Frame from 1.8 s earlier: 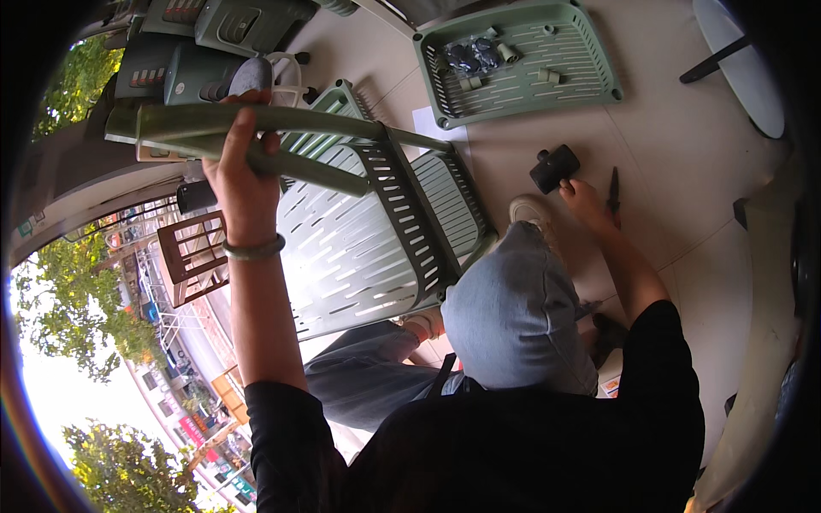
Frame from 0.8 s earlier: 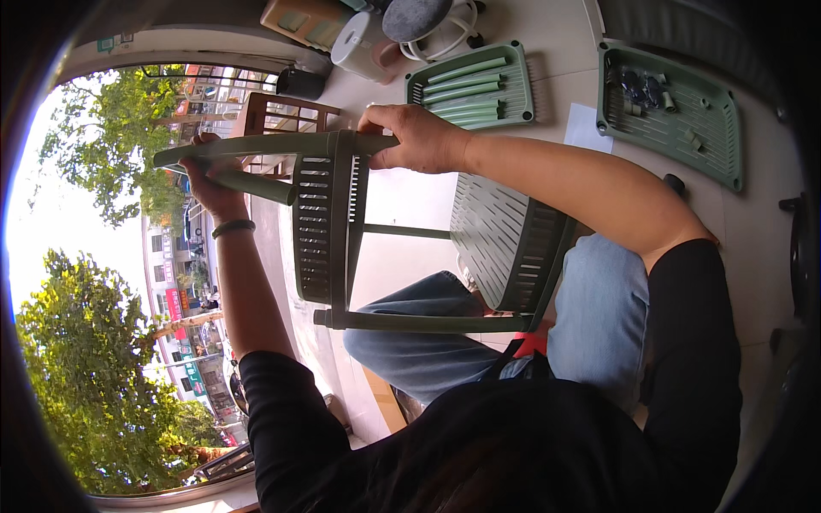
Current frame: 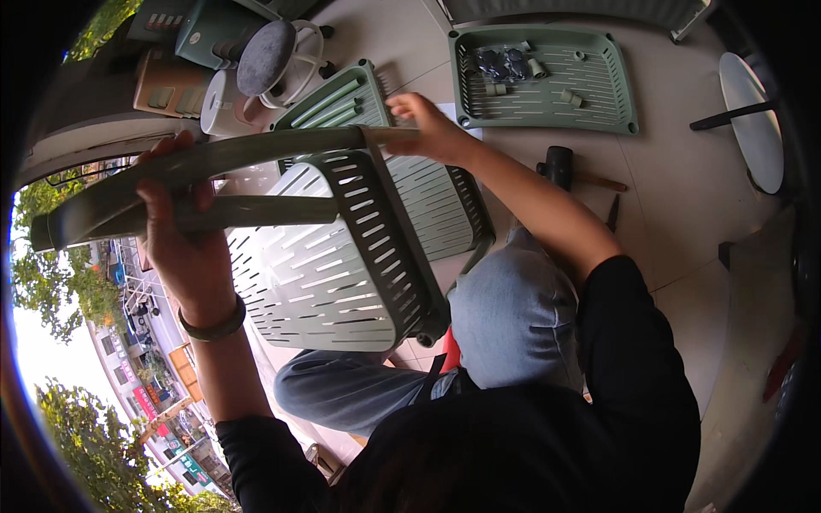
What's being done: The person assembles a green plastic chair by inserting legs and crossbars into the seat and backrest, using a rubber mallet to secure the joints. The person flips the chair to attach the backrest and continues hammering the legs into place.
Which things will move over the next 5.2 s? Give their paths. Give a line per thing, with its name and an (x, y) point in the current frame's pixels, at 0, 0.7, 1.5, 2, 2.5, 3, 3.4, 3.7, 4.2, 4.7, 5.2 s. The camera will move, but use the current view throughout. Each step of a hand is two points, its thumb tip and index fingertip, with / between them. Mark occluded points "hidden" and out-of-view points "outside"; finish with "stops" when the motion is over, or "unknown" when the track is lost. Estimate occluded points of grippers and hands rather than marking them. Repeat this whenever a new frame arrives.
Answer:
black rubber mallet with wooden handle: (558, 168) (544, 142) hidden hidden (166, 1) outside (190, 191) (234, 229) (216, 231) (210, 237) (107, 285)
green slotted plastic tiered frame: (333, 250) (336, 236) (336, 236) (336, 236) (336, 236) (334, 233) (360, 210) (374, 196) stops
green plastic tube: (218, 156) (261, 69) (274, 66) (278, 77) (224, 110) stops
green plastic tube: (218, 212) (219, 107) (284, 116) (291, 124) (217, 203) (255, 337) (265, 295) (274, 280) (196, 293) (191, 282) (189, 280)
left hand: (137, 193)/(157, 152) (335, 57)/(328, 44) (367, 43)/(358, 38) (370, 46)/(359, 42) (254, 144)/(250, 138) (278, 281)/(286, 276) (281, 253)/(278, 234) (291, 240)/(290, 224) (179, 253)/(189, 247) (206, 243)/(214, 234) (210, 232)/(219, 236)
right hand: (399, 147)/(401, 113) (569, 174)/(576, 166) unknown

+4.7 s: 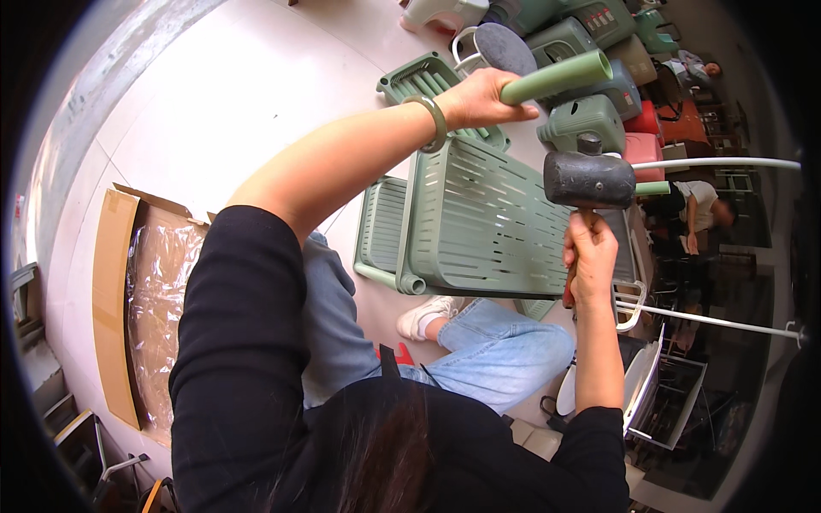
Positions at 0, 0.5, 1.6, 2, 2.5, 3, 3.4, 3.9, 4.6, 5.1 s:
black rubber mallet with wooden handle: (589, 180) (639, 47) (629, 43) (655, 88) (513, 265) (481, 286) (496, 212) (493, 220) stops
green plastic tube: (520, 90) (513, 81) (513, 82) (497, 86) (445, 148) stops
left hand: (535, 114)/(518, 106) (526, 106)/(505, 104) (514, 110)/(496, 105) (500, 105)/(482, 94) (403, 275)/(403, 260) (406, 280)/(403, 246) (405, 272)/(403, 247) (401, 280)/(395, 255) (393, 283)/(390, 262) (375, 264)/(378, 245)
right hand: (578, 213)/(574, 217) (660, 90)/(655, 78) (652, 79)/(651, 68) (661, 125)/(651, 124) (523, 294)/(517, 280) (492, 313)/(487, 301) (507, 237)/(495, 245) (421, 295)/(426, 271) (402, 287)/(415, 270) (403, 284)/(412, 270)

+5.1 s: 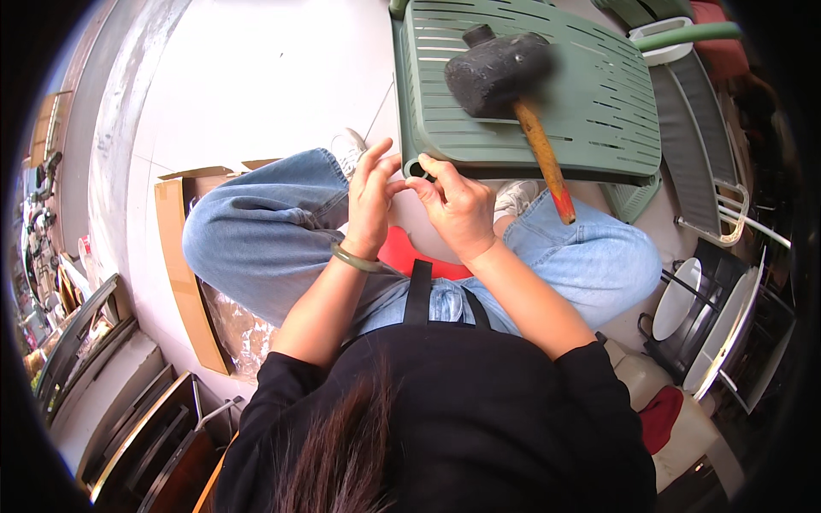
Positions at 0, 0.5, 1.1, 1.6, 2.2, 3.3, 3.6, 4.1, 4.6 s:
green slotted plastic tiered frame: (529, 92) (529, 96) (534, 93) (581, 94) (572, 84) (517, 62) (521, 72) (556, 115) (551, 133)
green plastic tray with tubes: outside outside outside outside outside outside outside outside (396, 10)
left hand: (388, 163)/(392, 142) (398, 152)/(405, 150) (396, 154)/(405, 160) (361, 118)/(361, 116) (574, 169)/(575, 167) (595, 263)/(575, 267) outside (403, 19)/(411, 2) (371, 59)/(368, 56)
right hand: (416, 180)/(424, 161) (436, 170)/(419, 175) (433, 173)/(415, 183) (696, 222)/(687, 207) (615, 177)/(601, 176) (623, 148)/(607, 141) (623, 152)/(611, 147) (649, 200)/(639, 193) (656, 203)/(646, 197)

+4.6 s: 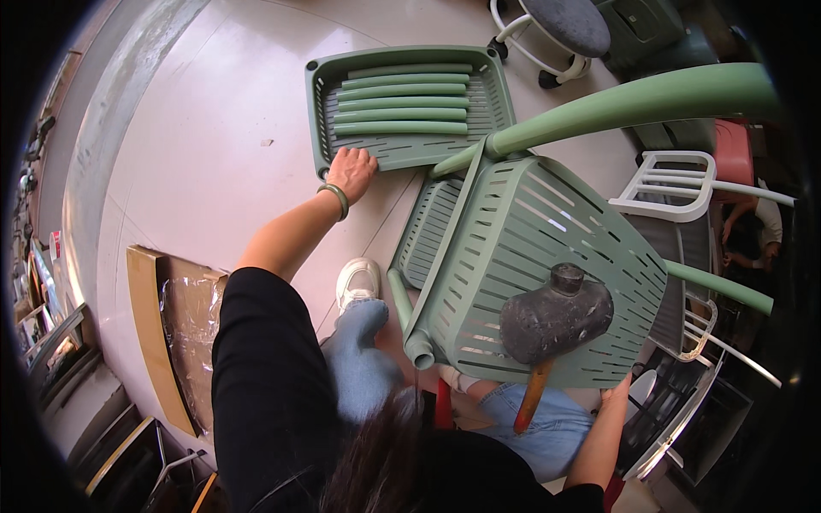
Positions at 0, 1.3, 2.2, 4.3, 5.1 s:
black rubber mallet with wooden handle: (555, 321) (562, 331) (579, 392) hidden (674, 420)
green slotted plastic tiered frame: (539, 276) (562, 277) stops
green plastic tube: hidden (417, 258) (455, 280) (435, 314) (465, 484)
green plastic tube: hidden (350, 355) (410, 374) (402, 405) (661, 402)
green plastic tray with tubes: (408, 109) (461, 318) stops
left hand: (370, 171)/(367, 166) (429, 388)/(460, 307) (449, 397)/(465, 356) (462, 426)/(469, 362) (640, 415)/(656, 407)
right hand: (622, 354)/(614, 346) (527, 350)/(557, 320) (550, 376)/(545, 380) unknown

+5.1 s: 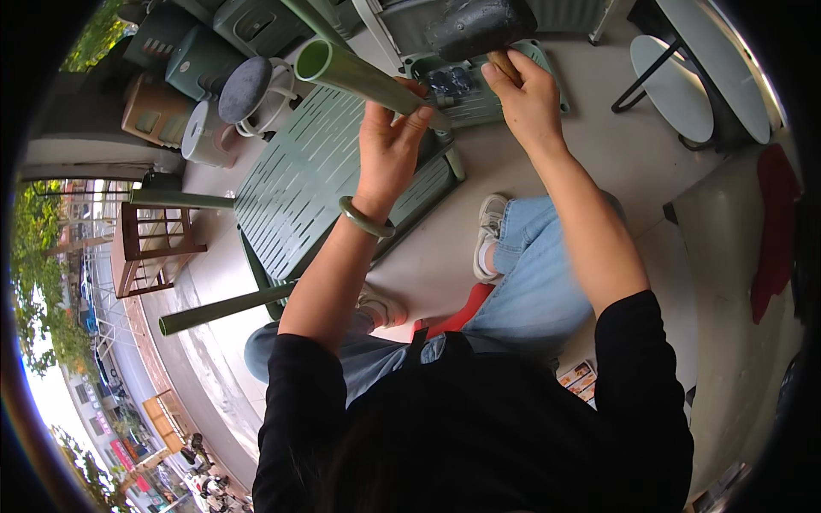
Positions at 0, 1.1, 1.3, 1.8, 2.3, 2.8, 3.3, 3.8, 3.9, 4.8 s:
black rubber mallet with wooden handle: (478, 26) outside outside outside (355, 23) (355, 13) (356, 4) outside outside outside
green plastic tube: (378, 87) (411, 59) (414, 64) (425, 66) (428, 76) (427, 71) (431, 71) (434, 77) (435, 78) (449, 83)
left hand: (426, 106)/(412, 82) (443, 90)/(429, 74) (447, 93)/(430, 77) (456, 93)/(437, 79) (456, 97)/(437, 81) (459, 98)/(440, 81) (461, 103)/(443, 89) (462, 104)/(443, 89) (462, 104)/(445, 89) (327, 12)/(302, 3)
right hand: (482, 61)/(491, 53) outside outside outside outside outside outside outside outside outside

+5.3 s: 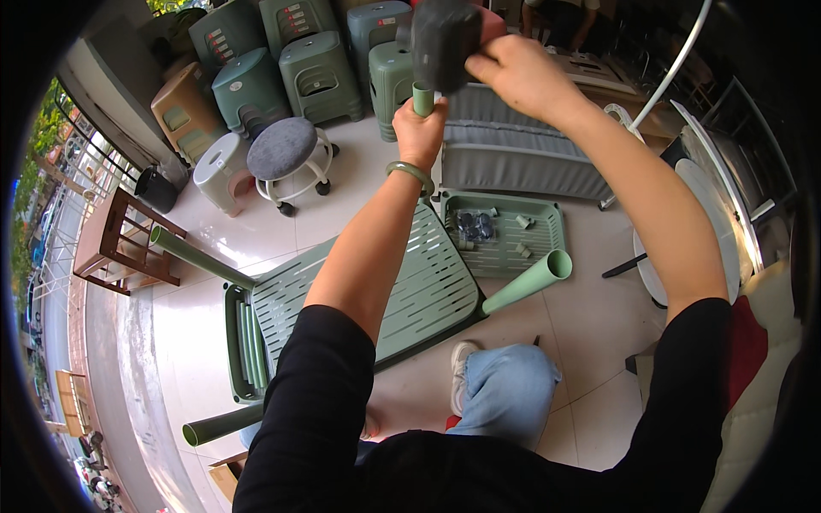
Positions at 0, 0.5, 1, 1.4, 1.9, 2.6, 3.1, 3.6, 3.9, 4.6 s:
black rubber mallet with wooden handle: (445, 44) (430, 26) (423, 41) (257, 109) (200, 147) (149, 191) (148, 316) (77, 395) (117, 402) (367, 390)
green plastic tube: (423, 118) (429, 121) (428, 148) (425, 163) stops
green plastic tube: (201, 259) (201, 259) (201, 259) (201, 259) (212, 235) (220, 232) (217, 257) stops
green plastic tube: (226, 423) (226, 423) (226, 423) (226, 423) (226, 423) (226, 423) (226, 423) (239, 403) (241, 400) (254, 379)
left hand: (444, 99)/(434, 116) (446, 105)/(437, 117) (458, 126)/(432, 116) (156, 194)/(155, 162) (221, 204)/(226, 208) (222, 206)/(227, 207) (181, 369)/(186, 304) (239, 373)/(244, 374) (243, 375)/(246, 370) (264, 369)/(265, 373)
right hand: (471, 42)/(487, 49) (456, 39)/(471, 46) (452, 49)/(475, 52) (280, 113)/(314, 128) (136, 180)/(161, 171) (140, 187)/(165, 167) (165, 347)/(204, 345) (115, 415)/(145, 412) (156, 430)/(172, 412) (446, 450)/(423, 422)

